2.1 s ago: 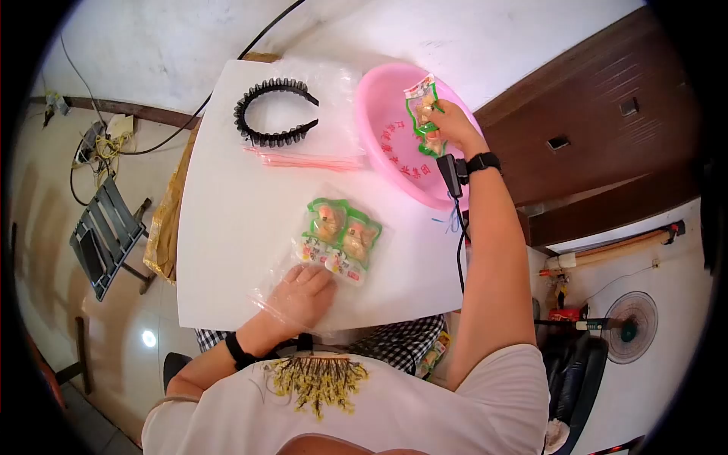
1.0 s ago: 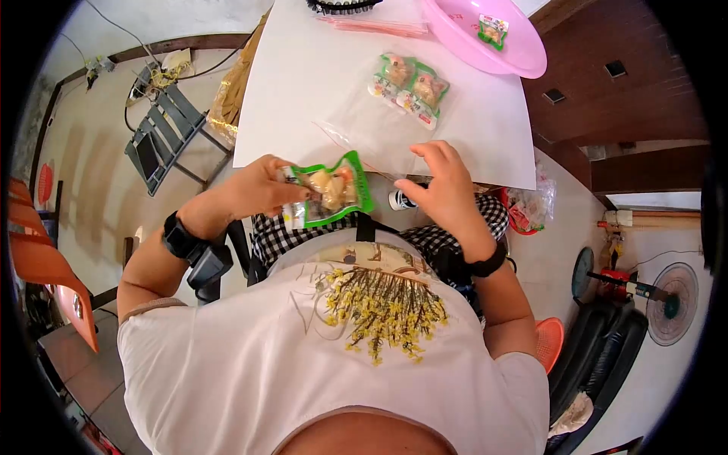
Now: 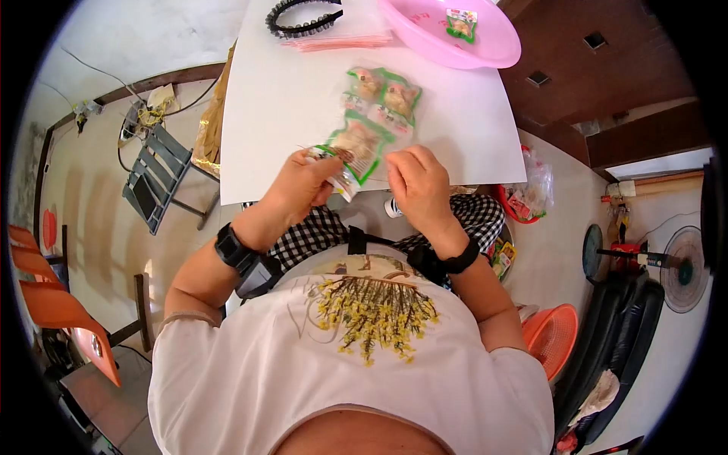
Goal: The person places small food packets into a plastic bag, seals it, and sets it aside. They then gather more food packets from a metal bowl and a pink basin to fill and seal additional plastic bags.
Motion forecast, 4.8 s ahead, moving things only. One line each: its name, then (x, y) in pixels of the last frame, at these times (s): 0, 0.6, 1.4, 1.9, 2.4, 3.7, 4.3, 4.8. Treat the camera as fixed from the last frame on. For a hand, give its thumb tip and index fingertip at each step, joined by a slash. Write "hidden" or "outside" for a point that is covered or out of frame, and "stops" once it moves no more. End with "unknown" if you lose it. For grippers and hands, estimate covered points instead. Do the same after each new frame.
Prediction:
clear zip plastic bag: (373, 123) (378, 120) (379, 117) (378, 106) (379, 109) (376, 126) (384, 111) (380, 115)
bunch of green snack packets: (351, 152) (378, 112) (393, 107) (399, 106) (399, 106) (399, 106) hidden hidden
green snack packet: (461, 25) (461, 25) (461, 25) (461, 24) (456, 14) (318, 212) (375, 130) (383, 96)
left hand: (339, 161)/(348, 161) (396, 117)/(396, 120) (389, 139)/(394, 138) (377, 158)/(386, 148) (376, 162)/(384, 155) (303, 218)/(316, 197) (364, 144)/(373, 127) (365, 87)/(375, 82)
right hand: (392, 168)/(391, 160) (381, 173)/(380, 167) (428, 126)/(436, 114) (461, 23)/(473, 26) (456, 24)/(459, 22) (379, 181)/(387, 160) (390, 150)/(394, 146) (386, 157)/(387, 151)

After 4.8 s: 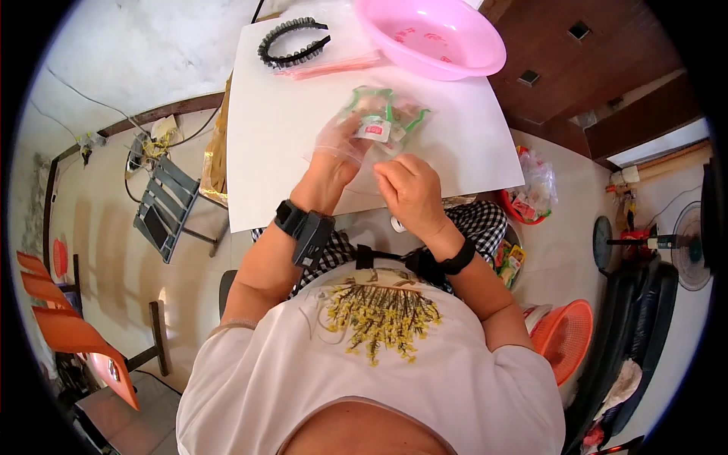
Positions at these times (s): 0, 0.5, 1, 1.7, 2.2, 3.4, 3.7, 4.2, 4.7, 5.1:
clear zip plastic bag: (373, 136) (372, 135) (377, 132) (373, 134) (366, 138) (386, 137) (386, 136) (388, 130) (382, 140) (391, 134)
green snack packet: (374, 117) (352, 121) (370, 118) (374, 116) (374, 116) hidden hidden hidden hidden hidden
left hand: (356, 110)/(366, 104) (351, 132)/(354, 128) (363, 125)/(371, 127) (359, 158)/(359, 146) (306, 176)/(319, 165) (315, 83)/(317, 79) (318, 78)/(320, 69) (332, 68)/(331, 72) (350, 67)/(347, 71) (347, 68)/(348, 75)
right hand: (381, 177)/(381, 171) (381, 181)/(380, 176) (384, 169)/(382, 160) (364, 183)/(369, 177) (369, 193)/(362, 187) (470, 103)/(480, 107) (468, 104)/(476, 104) (469, 99)/(475, 102) (391, 90)/(400, 88) (447, 103)/(450, 102)

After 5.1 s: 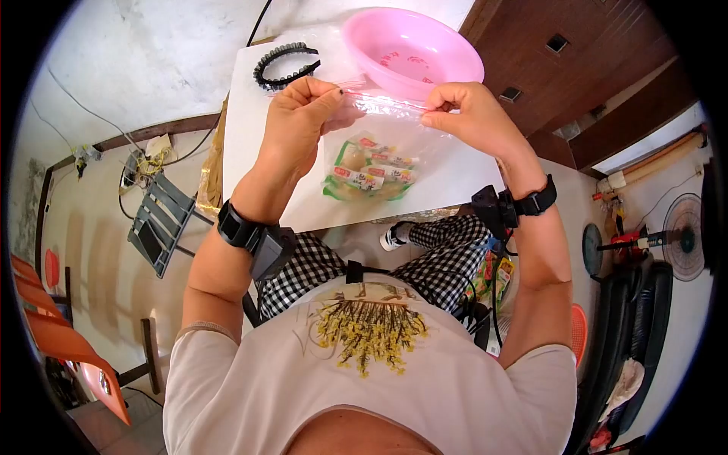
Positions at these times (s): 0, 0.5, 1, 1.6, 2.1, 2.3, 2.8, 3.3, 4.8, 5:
clear zip plastic bag: (375, 148) (380, 146) (376, 156) (540, 230) (534, 315) (524, 330) (507, 341) (473, 350) hidden (474, 312)
left hand: (337, 90)/(337, 96) (333, 92)/(334, 94) (406, 104)/(414, 73) (412, 132)/(413, 127) (408, 194)/(427, 179) (408, 192)/(426, 177) (409, 192)/(424, 177) (408, 190)/(422, 177) (404, 195)/(415, 172) (409, 218)/(433, 184)
right hand: (425, 118)/(428, 117) (447, 125)/(450, 128) (435, 113)/(439, 123) (589, 229)/(585, 235) (531, 334)/(527, 336) (524, 347)/(519, 348) (488, 378)/(486, 380) (437, 387)/(435, 389) (466, 349)/(466, 351) (482, 327)/(483, 329)

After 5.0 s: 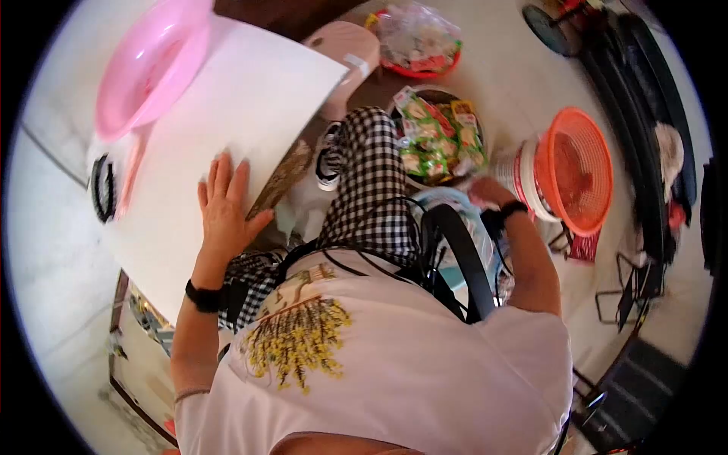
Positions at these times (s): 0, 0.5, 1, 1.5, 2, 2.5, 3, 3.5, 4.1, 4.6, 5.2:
pink plastic basin: (152, 66) (152, 66) (177, 37) outside (340, 33) (330, 34) stops
white tabletop board: (205, 148) (205, 148) (205, 148) (205, 148) (205, 148) (205, 148) (205, 148) (225, 175) (195, 178) (175, 177) (172, 164)
left hand: (261, 209)/(244, 163) (256, 183)/(246, 122) (186, 65)/(180, 55) (335, 47)/(341, 30) (324, 75)/(316, 57) (337, 67)/(323, 59) (332, 76)/(315, 52) (138, 289)/(127, 293) (159, 301)/(151, 303) (141, 298)/(139, 303) (140, 293)/(138, 299)
right hand: (473, 198)/(477, 198) (428, 160)/(432, 161) (387, 78)/(388, 76) (400, 40)/(402, 30) (372, 56)/(377, 50) (372, 78)/(364, 81) (361, 72)/(351, 74) (330, 53)/(321, 56) (324, 79)/(323, 78) (295, 120)/(294, 116) (293, 110)/(293, 106)

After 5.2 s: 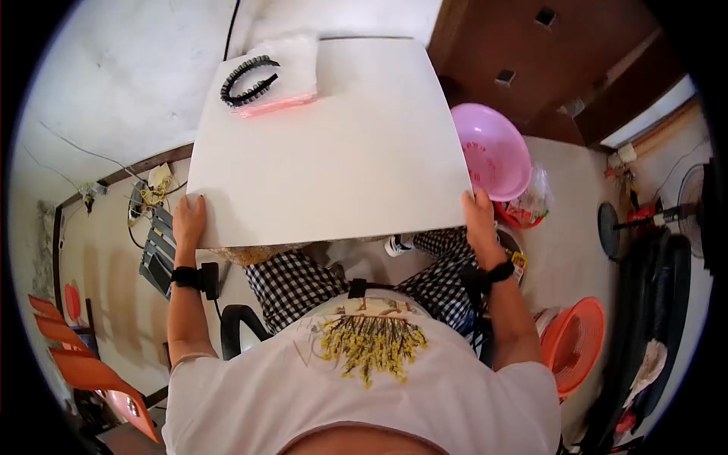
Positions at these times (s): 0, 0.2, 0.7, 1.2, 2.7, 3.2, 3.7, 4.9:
white tabletop board: (328, 136) (327, 145) (342, 154) (389, 149) stops
handful of green snack packets: hidden hidden hidden hidden (485, 283) (483, 288) (488, 287) (500, 156)
left hand: (199, 195)/(186, 196) (199, 195)/(185, 196) (345, 153)/(344, 119) (393, 148)/(396, 119) unknown
right hand: (464, 194)/(461, 189) (461, 193)/(459, 187) (455, 192)/(453, 183) (494, 252)/(494, 253) (499, 295)/(504, 288) (485, 289)/(483, 291) (474, 291)/(479, 278) (502, 162)/(506, 162)

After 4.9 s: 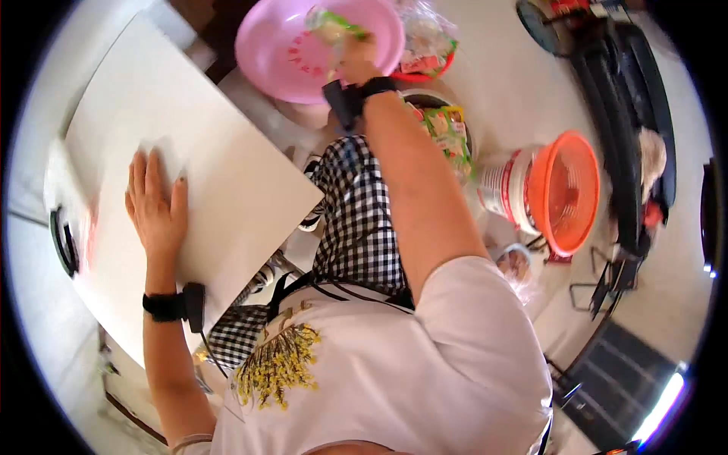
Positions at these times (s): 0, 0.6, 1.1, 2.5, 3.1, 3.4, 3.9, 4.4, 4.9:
handful of green snack packets: (337, 30) (315, 54) stops
handful of mixed snack packets: hidden hidden (406, 123) (438, 125) (328, 33) (297, 69) stops
left hand: (176, 182)/(152, 152) (169, 190)/(150, 160) (169, 197)/(151, 165) (171, 187)/(155, 154) (176, 182)/(149, 153) (172, 185)/(151, 154) (171, 191)/(154, 157) stops
right hand: (343, 37)/(349, 32) (449, 145)/(451, 143) (392, 143)/(384, 134) (434, 147)/(434, 145) (342, 51)/(339, 40) (410, 46)/(416, 46) (399, 143)/(405, 128) (380, 153)/(377, 127) (379, 151)/(380, 137)

